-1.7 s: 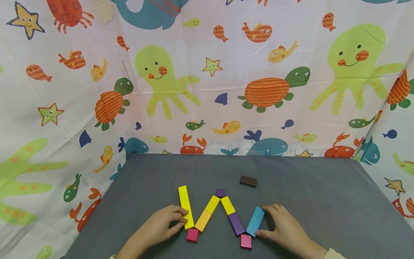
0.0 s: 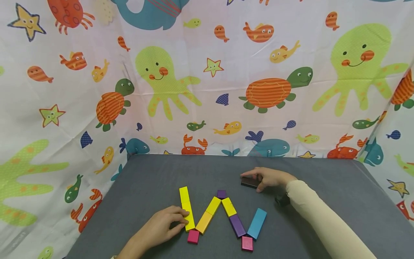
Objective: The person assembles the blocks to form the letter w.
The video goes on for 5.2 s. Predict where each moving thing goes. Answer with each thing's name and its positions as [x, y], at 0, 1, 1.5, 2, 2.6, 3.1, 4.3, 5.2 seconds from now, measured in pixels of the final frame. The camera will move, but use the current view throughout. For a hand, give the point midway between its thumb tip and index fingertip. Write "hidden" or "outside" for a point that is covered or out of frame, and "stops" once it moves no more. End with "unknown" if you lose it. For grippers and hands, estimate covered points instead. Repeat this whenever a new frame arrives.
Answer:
dark brown rectangular block: [250, 182] [271, 196] [277, 201] [276, 201] [276, 201] [276, 202] [268, 202] [267, 203]
right hand: [250, 182] [270, 195] [279, 199] [279, 199] [278, 199] [278, 199] [270, 201] [269, 203]

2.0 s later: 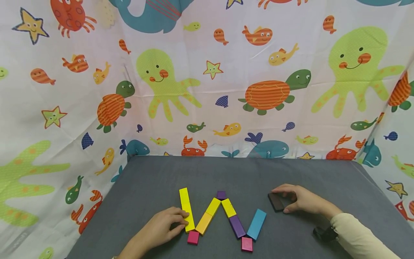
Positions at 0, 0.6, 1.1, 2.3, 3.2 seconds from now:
dark brown rectangular block: [276, 201] [276, 202] [275, 202] [267, 203] [267, 203]
right hand: [278, 199] [278, 199] [277, 200] [269, 202] [268, 204]

